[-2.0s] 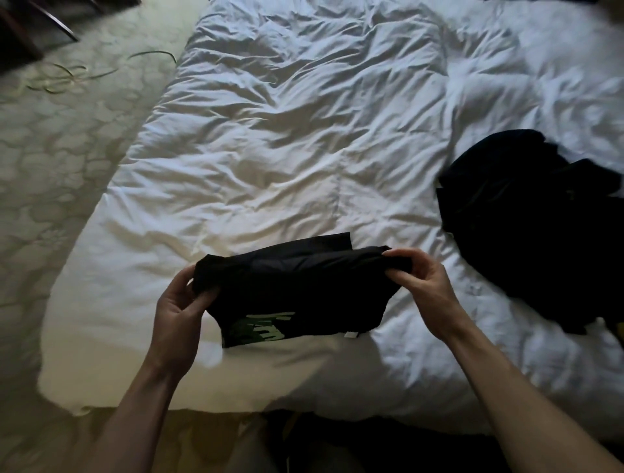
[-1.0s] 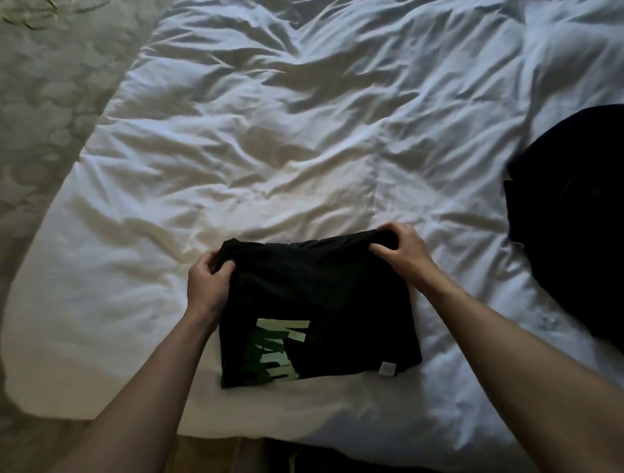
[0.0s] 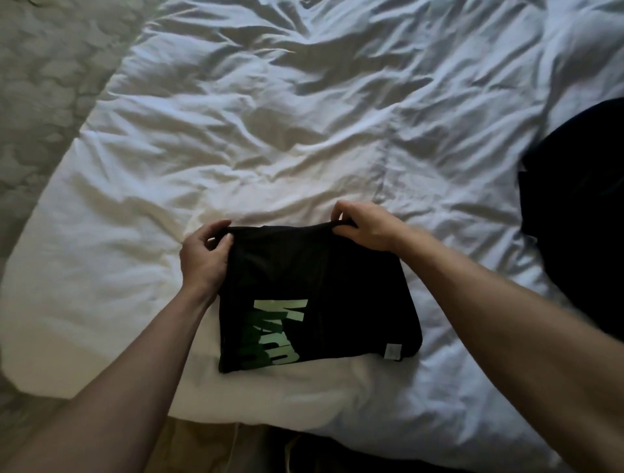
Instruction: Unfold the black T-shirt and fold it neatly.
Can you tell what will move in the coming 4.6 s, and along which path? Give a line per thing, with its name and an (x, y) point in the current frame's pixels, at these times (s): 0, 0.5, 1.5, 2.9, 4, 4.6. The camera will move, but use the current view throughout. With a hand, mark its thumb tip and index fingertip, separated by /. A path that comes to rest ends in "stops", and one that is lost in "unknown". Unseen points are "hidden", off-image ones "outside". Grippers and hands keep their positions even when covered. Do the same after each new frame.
black T-shirt with green lettering: (318, 296) (311, 294) (245, 281) (237, 287) (232, 280) (230, 278)
left hand: (229, 235)/(231, 221) (229, 246)/(233, 255) (227, 202)/(213, 192) (274, 201)/(275, 191) (265, 173)/(262, 175) (228, 173)/(229, 171)
right hand: (334, 228)/(334, 222) (371, 245)/(382, 258) (312, 248)/(350, 272) (324, 219)/(332, 213) (310, 218)/(315, 219) (296, 213)/(305, 205)

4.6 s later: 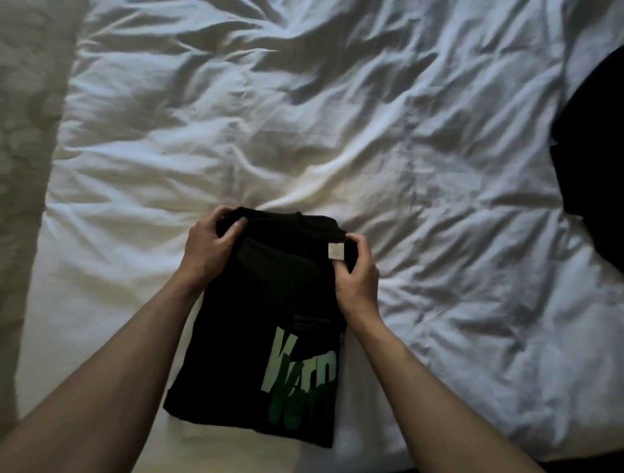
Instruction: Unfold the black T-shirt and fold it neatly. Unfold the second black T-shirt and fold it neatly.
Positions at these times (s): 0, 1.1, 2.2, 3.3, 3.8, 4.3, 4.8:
black T-shirt with green lettering: (269, 327) (257, 295) (311, 284) stops
left hand: (244, 221)/(243, 216) (200, 270)/(186, 266) (613, 238)/(602, 242) outside outside outside/(584, 226) outside
right hand: (334, 251)/(341, 239) (299, 254)/(320, 241) outside outside outside (616, 415)/(556, 366) outside/(616, 251)

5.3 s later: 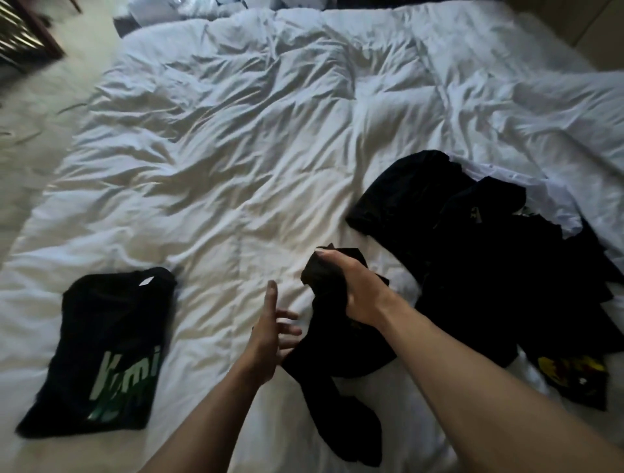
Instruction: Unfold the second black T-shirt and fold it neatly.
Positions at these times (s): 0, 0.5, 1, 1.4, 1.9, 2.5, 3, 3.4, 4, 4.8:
black T-shirt with SPRING tulip print: (336, 346) (257, 303) (137, 224) (80, 131) (62, 227) (45, 136) (99, 183) (72, 158) (123, 153) outside
left hand: (280, 284)/(303, 319) (234, 232)/(206, 227) (146, 168)/(187, 196) (52, 114)/(93, 144) outside outside (24, 3)/outside outside outside unknown
right hand: (311, 254)/(306, 270) (230, 219)/(229, 242) (151, 46)/(122, 35) outside (90, 28)/(136, 42) outside outside outside outside unknown

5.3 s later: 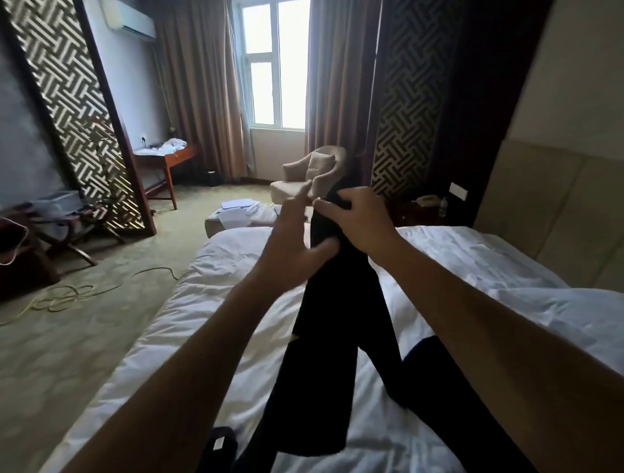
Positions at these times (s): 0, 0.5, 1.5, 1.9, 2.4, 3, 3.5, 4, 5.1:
black T-shirt with SPRING tulip print: (330, 336) (336, 320) (304, 405) outside outside (323, 472) (325, 457) (326, 467) (319, 470)
left hand: (339, 240)/(319, 182) (285, 230)/(297, 232) (216, 227)/(235, 232) (202, 247)/(226, 263) (261, 354)/(268, 356) (281, 365)/(287, 361) (290, 367)/(288, 369) (277, 419)/(271, 421) (228, 448)/(219, 454)
right hand: (314, 200)/(325, 217) (327, 223)/(322, 221) (353, 222)/(363, 249) (437, 300)/(409, 308) (370, 357)/(365, 352) (347, 367)/(350, 365) (348, 364)/(355, 370) (358, 394)/(371, 390) (251, 446)/(257, 424)

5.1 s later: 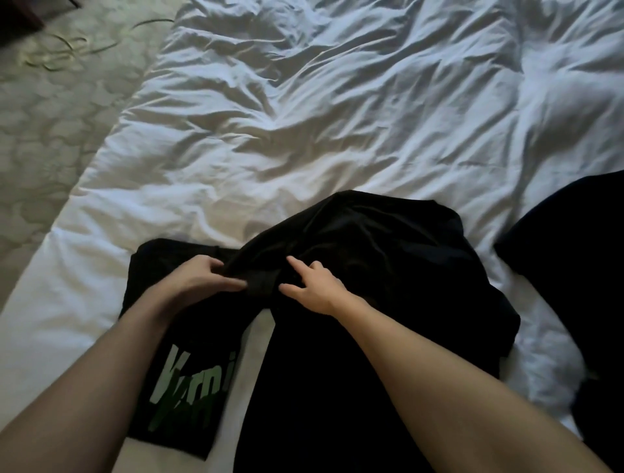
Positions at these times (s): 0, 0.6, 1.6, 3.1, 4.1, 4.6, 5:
black T-shirt with SPRING tulip print: (375, 332) (376, 339) (370, 340) (382, 337) (374, 348) (367, 367) (369, 381)
left hand: (248, 285)/(235, 289) (235, 252)/(238, 261) (309, 229)/(302, 233) (263, 357)/(259, 330) (255, 431)/(246, 376) outside/(234, 419) outside/(227, 432)
right hand: (281, 283)/(290, 254) (237, 254)/(249, 286) (382, 299)/(370, 291) (290, 293)/(287, 262) (267, 326)/(281, 294) (259, 330)/(269, 296) (262, 369)/(274, 330)

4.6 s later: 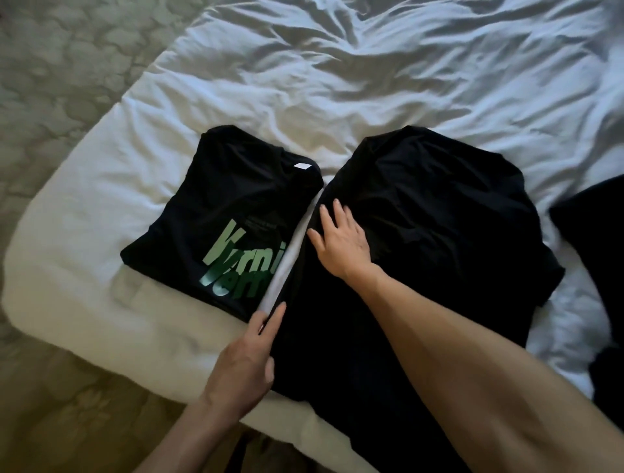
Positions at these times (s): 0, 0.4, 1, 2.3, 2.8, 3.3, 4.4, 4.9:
black T-shirt with SPRING tulip print: (414, 278) (416, 289) (408, 300) (400, 315) (410, 326) (410, 345) (399, 323) (393, 283)
left hand: (269, 352)/(280, 295) (265, 354)/(272, 303) (225, 370)/(230, 344) (328, 407)/(316, 427) (324, 411)/(318, 395) (319, 424)/(322, 402) (411, 382)/(413, 386) (479, 269)/(480, 269)
right hand: (312, 229)/(325, 204) (309, 263)/(326, 233) (300, 300)/(318, 259) (399, 408)/(429, 408) (456, 455)/outside outside (487, 413)/(507, 409) (541, 267)/(531, 281)

